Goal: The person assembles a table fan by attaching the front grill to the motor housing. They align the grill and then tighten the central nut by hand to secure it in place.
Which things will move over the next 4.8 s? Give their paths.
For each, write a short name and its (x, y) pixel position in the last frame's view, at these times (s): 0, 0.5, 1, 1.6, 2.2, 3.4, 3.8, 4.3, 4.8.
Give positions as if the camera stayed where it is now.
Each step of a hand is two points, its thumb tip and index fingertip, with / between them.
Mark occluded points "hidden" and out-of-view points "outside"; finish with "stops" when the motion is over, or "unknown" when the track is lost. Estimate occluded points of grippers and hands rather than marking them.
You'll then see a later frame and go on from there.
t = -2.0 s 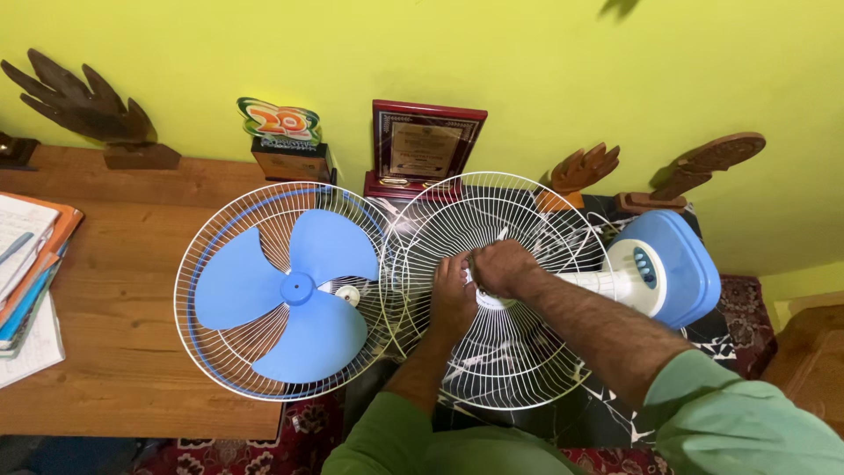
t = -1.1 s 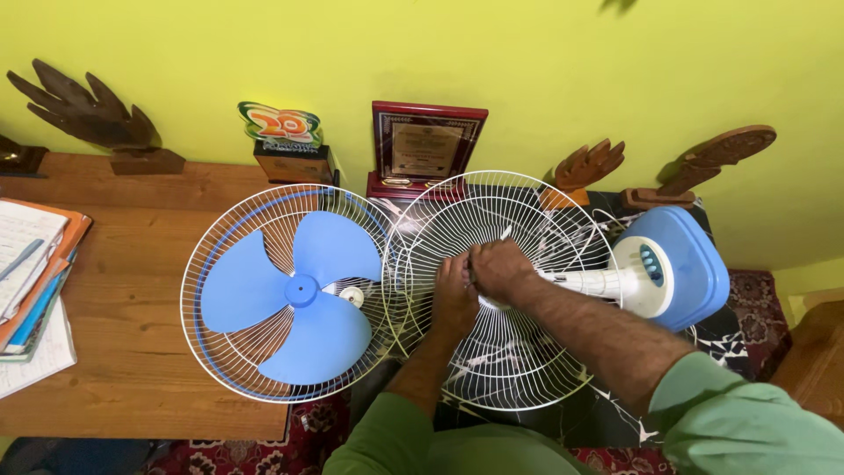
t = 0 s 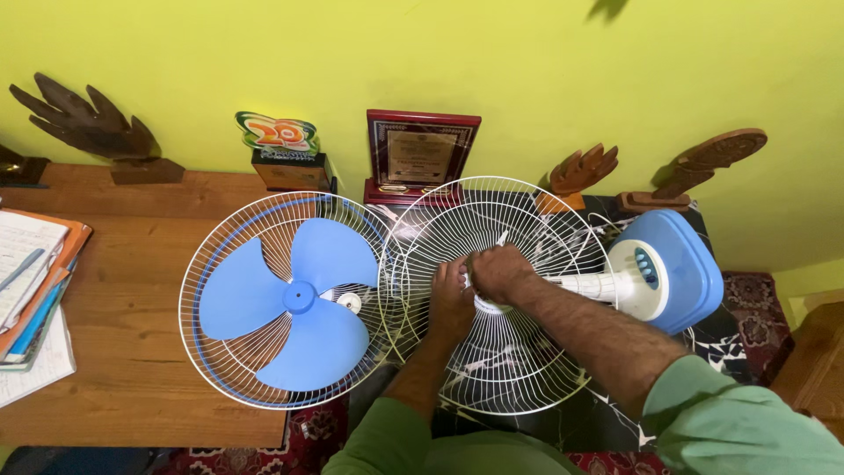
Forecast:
left hand: (480, 274)/(471, 263) (475, 280)/(468, 263) (477, 270)/(471, 262) (475, 276)/(469, 263) (472, 270)/(470, 264) (540, 294)/(547, 282) (693, 369)/(704, 363) (600, 397)/(601, 389) (564, 399)/(565, 379)
right hand: (485, 290)/(489, 271) (476, 291)/(491, 275) (476, 287)/(485, 267) (477, 289)/(484, 263) (471, 288)/(482, 265) (602, 262)/(592, 278) (682, 319)/(673, 331) (624, 410)/(622, 402) (608, 403)/(609, 400)

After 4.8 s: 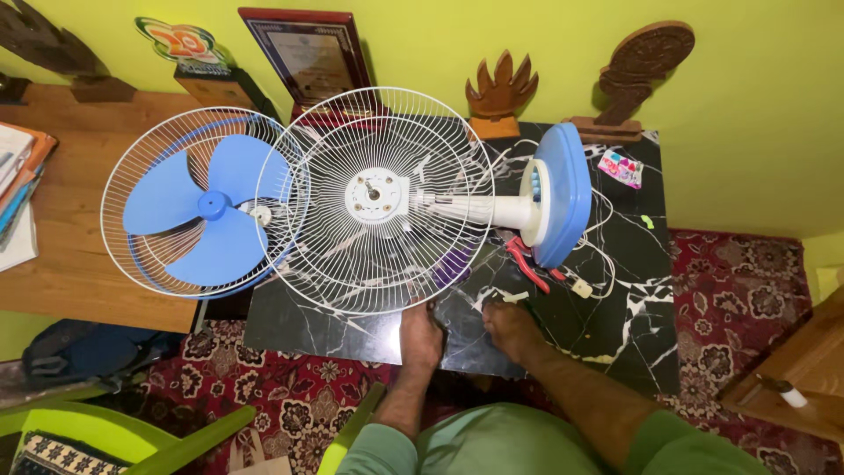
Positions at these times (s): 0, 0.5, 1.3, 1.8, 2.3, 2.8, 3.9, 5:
small metal screw: hidden hidden (487, 283) (428, 243) (370, 204) (364, 203) (382, 204) (386, 202)
left hand: (426, 313)/(431, 295) (422, 308)/(419, 297) (480, 283)/(481, 276) (395, 222)/(396, 213) (370, 212)/(365, 195) (366, 214)/(363, 199) (373, 214)/(368, 197) (380, 217)/(376, 197)
right hand: (487, 325)/(488, 323) (486, 304)/(490, 304) (491, 274)/(488, 270) (425, 231)/(424, 221) (370, 200)/(376, 199) (363, 203)/(370, 200) (394, 210)/(388, 203) (401, 224)/(393, 202)

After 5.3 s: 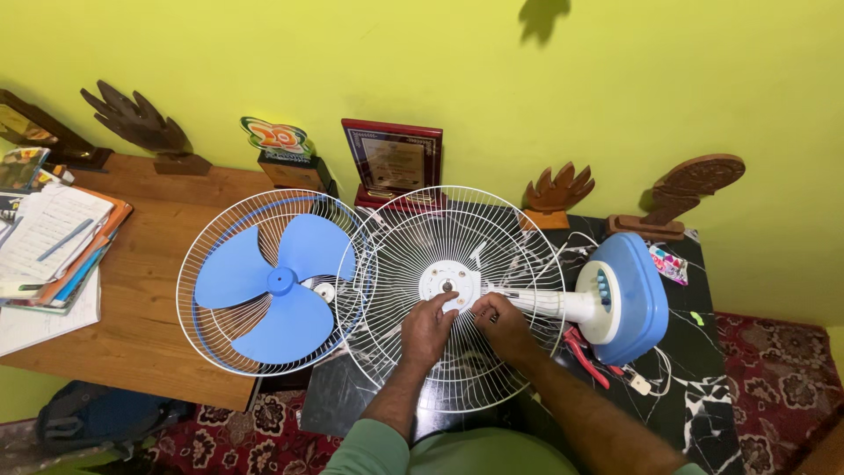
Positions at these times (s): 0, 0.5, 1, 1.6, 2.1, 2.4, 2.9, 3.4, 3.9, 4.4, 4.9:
right hand: (475, 316)/(472, 309) (478, 323)/(470, 302) (472, 324)/(472, 311) (477, 326)/(471, 301) (473, 328)/(465, 302) (474, 331)/(468, 302) (470, 325)/(465, 306) (457, 300)/(459, 296) (464, 313)/(461, 289) (462, 307)/(461, 293) (463, 303)/(465, 292)

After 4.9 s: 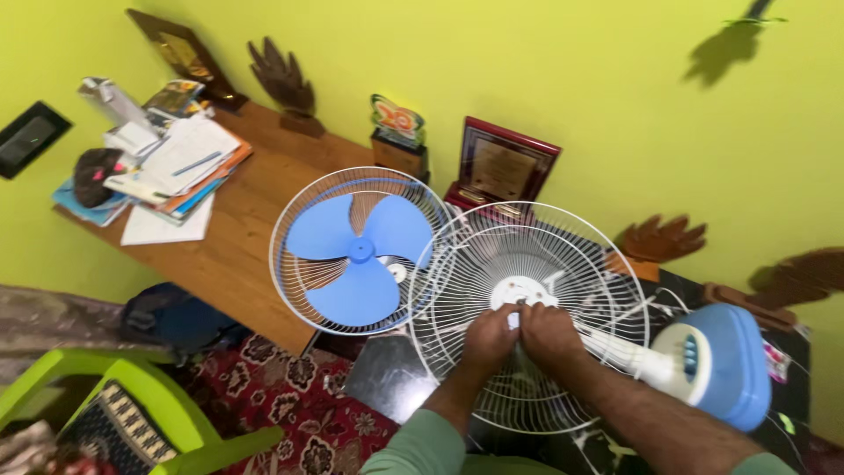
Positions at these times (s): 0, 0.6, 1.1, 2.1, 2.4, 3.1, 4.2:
left hand: (518, 330)/(521, 309) (517, 335)/(515, 304) (513, 333)/(512, 304) (497, 324)/(497, 311) (495, 322)/(494, 309) (495, 318)/(495, 307) (493, 313)/(493, 307)
right hand: (531, 325)/(536, 315) (528, 331)/(535, 317) (515, 328)/(530, 324) (524, 332)/(531, 323) (521, 335)/(525, 336) (523, 327)/(533, 318) (531, 339)/(531, 312)

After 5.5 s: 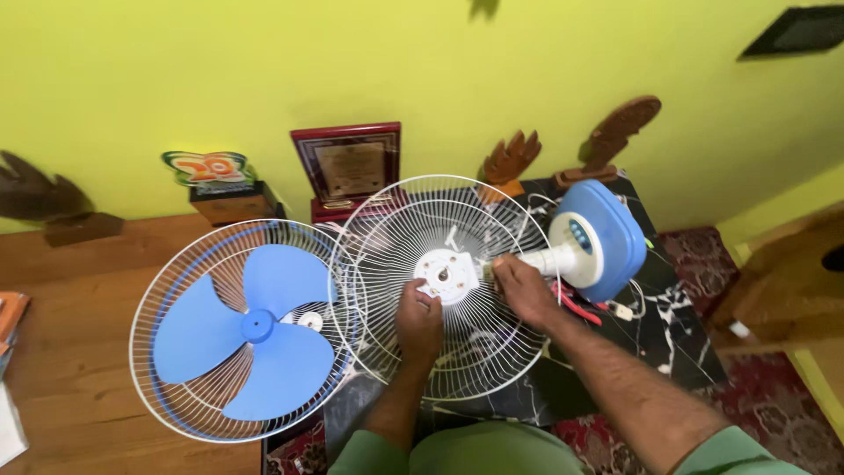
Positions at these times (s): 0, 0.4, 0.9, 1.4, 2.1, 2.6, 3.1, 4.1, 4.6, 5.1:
small green screwdriver: (489, 272) (574, 287) (587, 306) (614, 312) (603, 340) (596, 348) (577, 334) stops
purple plastic object: hidden hidden hidden (544, 317) (558, 323) (562, 328) (577, 335) (574, 336) stops
left hand: (436, 297)/(423, 282) (535, 297)/(533, 291) (562, 303)/(560, 298) (587, 347)/(578, 316) (546, 336)/(546, 329) (569, 358)/(555, 329) (584, 353)/(563, 316) (577, 353)/(561, 323) stops
right hand: (498, 262)/(499, 281) (577, 269)/(570, 291) (588, 298)/(584, 307) (623, 314)/(614, 316) (629, 367)/(636, 354) (621, 357)/(622, 355) (601, 325)/(607, 323) (601, 311)/(601, 311) (585, 303)/(593, 301) (581, 294)/(592, 296)

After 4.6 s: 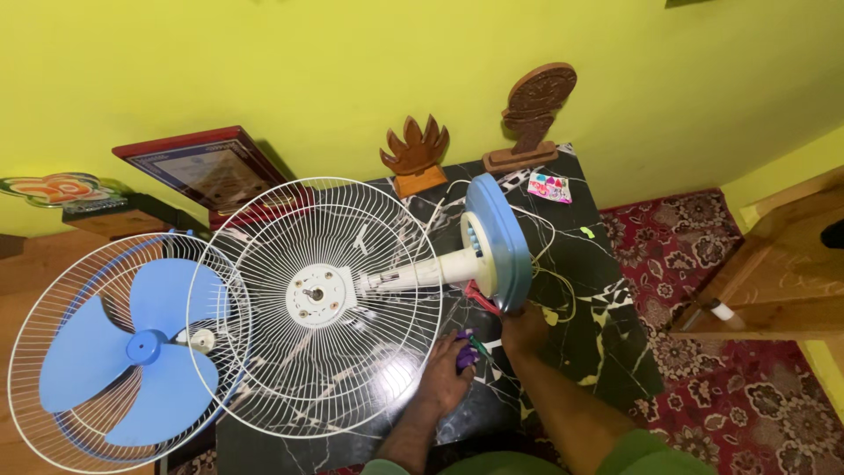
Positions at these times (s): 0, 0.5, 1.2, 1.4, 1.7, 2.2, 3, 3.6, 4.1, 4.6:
purple plastic object: (466, 355) (460, 352) (446, 359) stops
small metal screw: hidden hidden hidden hidden hidden (310, 302) (295, 308) (297, 310) (292, 315) (300, 313)
left hand: (471, 370)/(464, 340) (466, 369)/(462, 339) (479, 375)/(470, 336) (501, 399)/(488, 367) (434, 368)/(445, 348) (273, 301)/(282, 293) (297, 316)/(302, 301) (293, 321)/(301, 307) stops
right hand: (500, 310)/(511, 308) (489, 303)/(506, 303) (506, 306)/(515, 308) (509, 309)/(515, 310) (532, 320)/(525, 312) (315, 312)/(319, 304) (297, 314)/(301, 307) (298, 317)/(303, 312) (295, 318)/(302, 319) (303, 332)/(301, 312)

